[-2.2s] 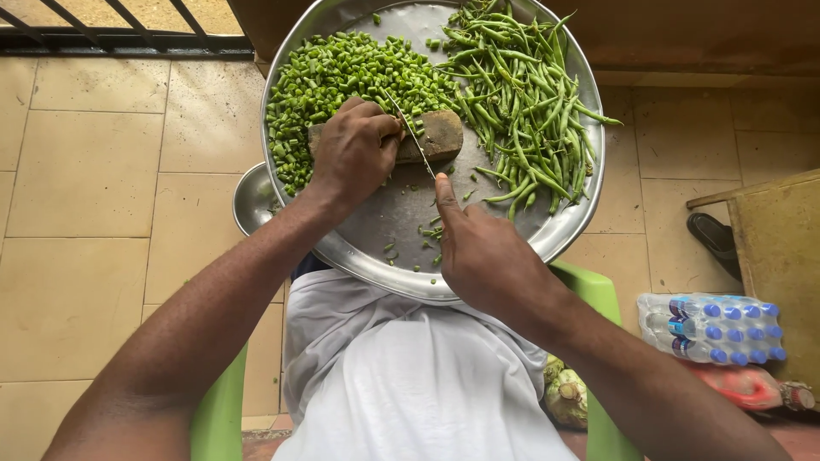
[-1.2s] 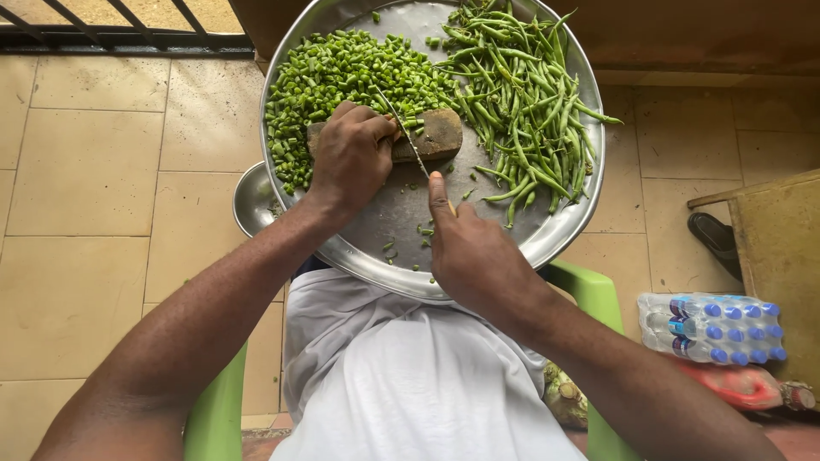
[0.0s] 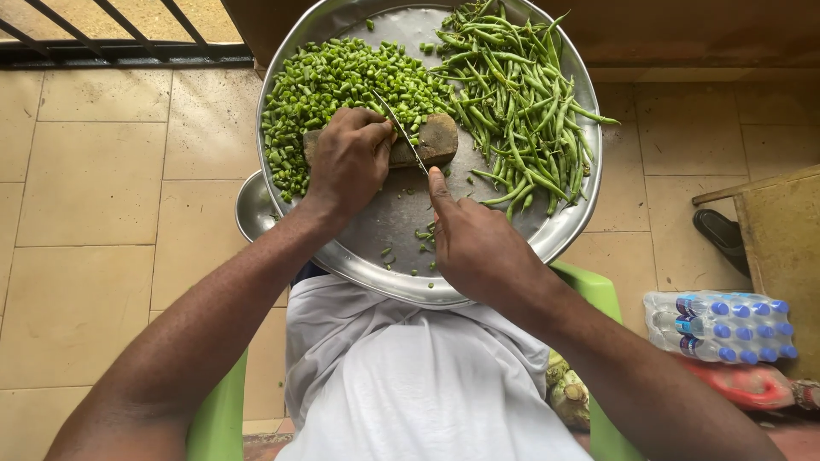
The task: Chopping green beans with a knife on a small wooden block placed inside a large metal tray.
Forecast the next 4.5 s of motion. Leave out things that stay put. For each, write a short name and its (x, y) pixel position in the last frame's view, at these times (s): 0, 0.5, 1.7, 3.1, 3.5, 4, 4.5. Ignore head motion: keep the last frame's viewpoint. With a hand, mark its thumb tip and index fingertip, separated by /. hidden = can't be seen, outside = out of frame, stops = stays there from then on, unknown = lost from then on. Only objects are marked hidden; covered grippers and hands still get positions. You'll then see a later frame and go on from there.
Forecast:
knife with wooden handle: (416, 154) (403, 129) (406, 130) (394, 131) (417, 146) (433, 120) (411, 148)
right hand: (435, 218)/(434, 165) (426, 187)/(424, 144) (427, 190)/(423, 144) (424, 186)/(419, 137) (442, 204)/(441, 150) (457, 176)/(453, 129) (433, 209)/(431, 158)

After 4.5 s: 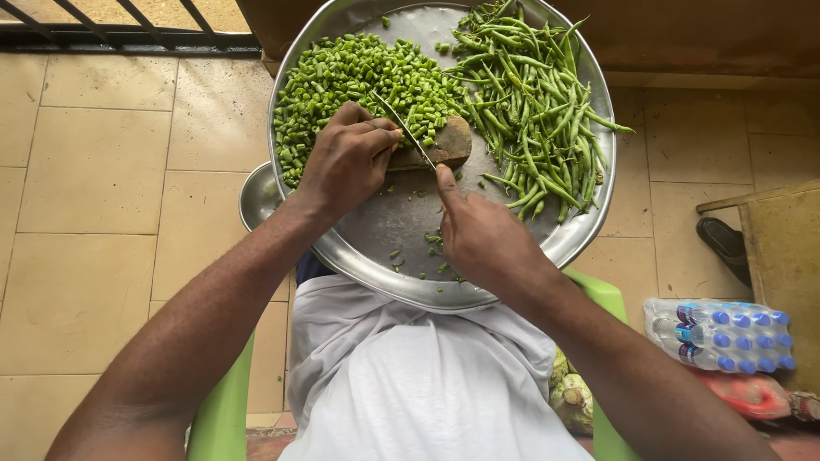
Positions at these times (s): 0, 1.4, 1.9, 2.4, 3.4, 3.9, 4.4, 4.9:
knife with wooden handle: (423, 151) (395, 55) (395, 55) (395, 55) (395, 55) (443, 75) (442, 111) (443, 136)
left hand: (395, 146)/(402, 136) (390, 150)/(396, 136) (391, 150)/(397, 136) (392, 150)/(397, 138) (395, 149)/(400, 137) (398, 145)/(399, 135) (388, 148)/(423, 133) (393, 150)/(416, 127)
right hand: (443, 214)/(442, 162) (413, 120)/(396, 109) (415, 121)/(402, 108) (418, 86)/(412, 65) (431, 142)/(417, 129) (482, 116)/(485, 79) (475, 158)/(490, 146) (460, 200)/(466, 148)

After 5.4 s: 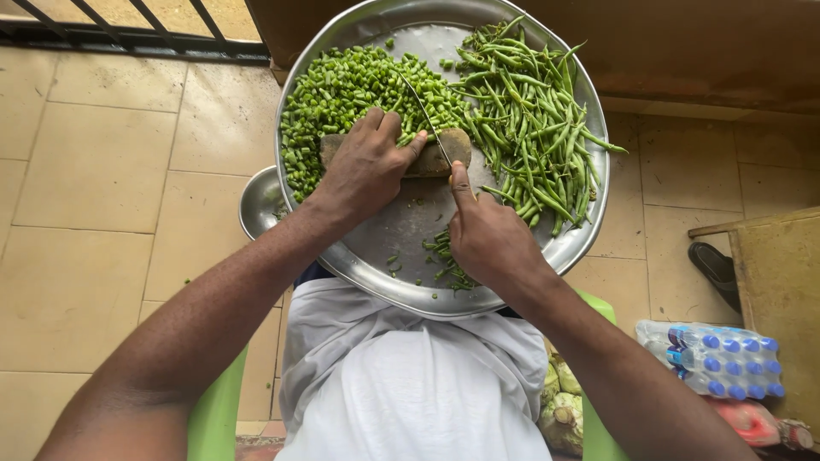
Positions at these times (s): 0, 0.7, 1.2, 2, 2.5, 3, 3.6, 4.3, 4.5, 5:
knife with wooden handle: (442, 149) (438, 153) (440, 165) (455, 154) (482, 177) (456, 161) (428, 170) (414, 154) (433, 169) (420, 163)
left hand: (397, 160)/(423, 134) (398, 158)/(422, 137) (398, 158)/(417, 147) (391, 160)/(411, 150) (404, 147)/(406, 129) (395, 149)/(404, 135) (396, 150)/(399, 142) (398, 149)/(395, 138) stops
right hand: (456, 213)/(461, 161) (452, 217)/(460, 164) (455, 231)/(460, 175) (474, 209)/(473, 161) (518, 213)/(516, 186) (474, 207)/(473, 177) (442, 233)/(450, 186) (433, 218)/(435, 169) (451, 225)/(456, 177) (432, 215)/(439, 173)

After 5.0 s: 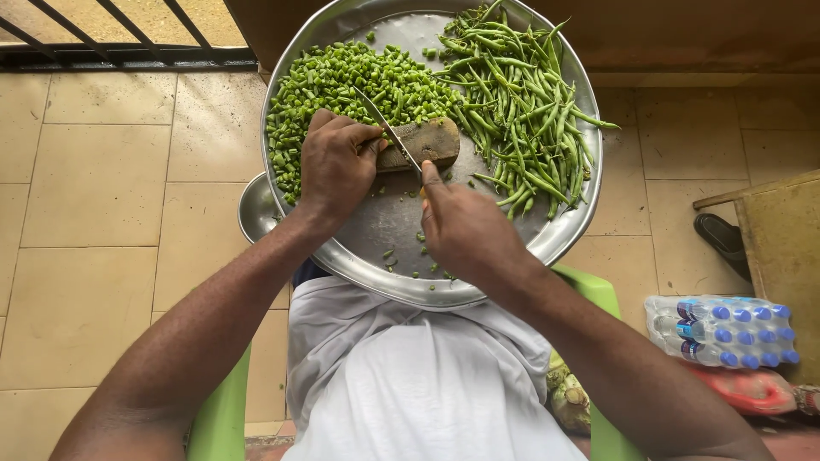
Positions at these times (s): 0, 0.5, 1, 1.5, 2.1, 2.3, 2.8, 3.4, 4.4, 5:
knife with wooden handle: (407, 154) (405, 169) (392, 148) (422, 151) (409, 167) (404, 165) (396, 152) (411, 149) (421, 162) (430, 171)
right hand: (423, 206)/(428, 163) (427, 236)/(430, 184) (416, 209)/(418, 162) (440, 200)/(441, 157) (423, 224)/(431, 179) (420, 225)/(429, 179) (421, 208)/(423, 162) (426, 193)/(433, 160) (443, 223)/(445, 175) (451, 225)/(455, 180)

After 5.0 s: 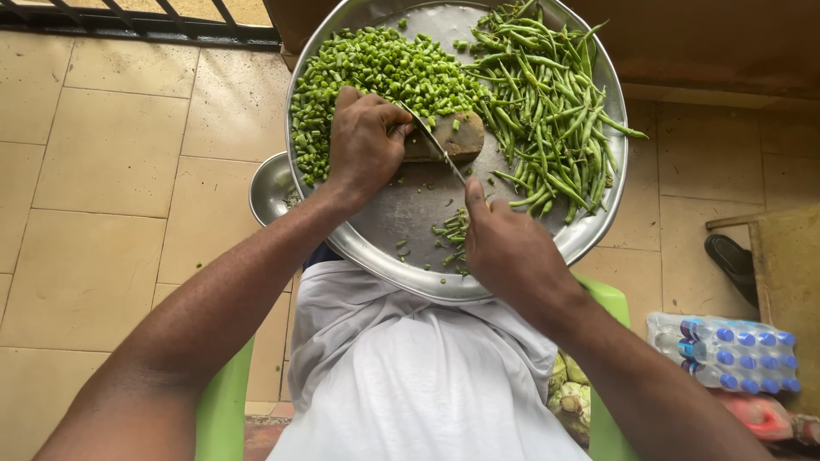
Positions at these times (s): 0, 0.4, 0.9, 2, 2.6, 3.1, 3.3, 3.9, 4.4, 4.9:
knife with wooden handle: (452, 165) (450, 147) (437, 152) (434, 156) (426, 137) (462, 116) (475, 107) (459, 140) (450, 155) (481, 128)
small bunch of green beans: (409, 124) (410, 126) (407, 129) (404, 128) (405, 124) (402, 125) (409, 126) (431, 125) (429, 130) hidden
left hand: (411, 126)/(407, 120) (406, 130)/(405, 120) (397, 131)/(405, 131) (402, 129)/(402, 125) (402, 126)/(403, 125) (403, 125)/(392, 114) (408, 128)/(399, 118) (427, 131)/(429, 118) (422, 128)/(422, 112) (424, 130)/(421, 105)
right hand: (469, 221)/(476, 177) (463, 198)/(469, 158) (451, 206)/(456, 164) (437, 216)/(452, 168) (451, 191)/(450, 145) (482, 159)/(484, 124) (490, 144)/(490, 119) (474, 190)/(479, 149) (464, 205)/(471, 168) (499, 163)/(497, 131)

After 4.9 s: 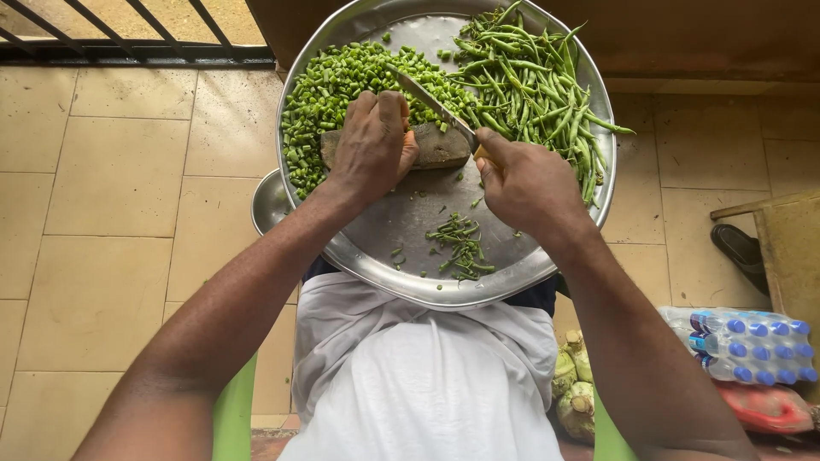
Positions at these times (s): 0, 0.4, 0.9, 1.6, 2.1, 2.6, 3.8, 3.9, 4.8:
knife with wooden handle: (463, 129) (483, 112) (492, 104) (482, 115) (485, 111) (480, 112) (470, 139) (470, 150) (485, 138)
left hand: (408, 135)/(403, 111) (445, 194)/(448, 182) (458, 168)/(462, 136) (410, 107)/(415, 106) (422, 115)/(427, 122) (416, 87)/(405, 75) (423, 143)/(421, 137) (421, 143)/(419, 136) (402, 116)/(397, 113)
right hand: (482, 162)/(478, 131) (497, 151)/(502, 117) (505, 148)/(510, 118) (498, 155)/(501, 124) (498, 154)/(504, 122) (495, 156)/(501, 124) (493, 174)/(491, 148) (489, 183)/(488, 163) (507, 175)/(504, 153)

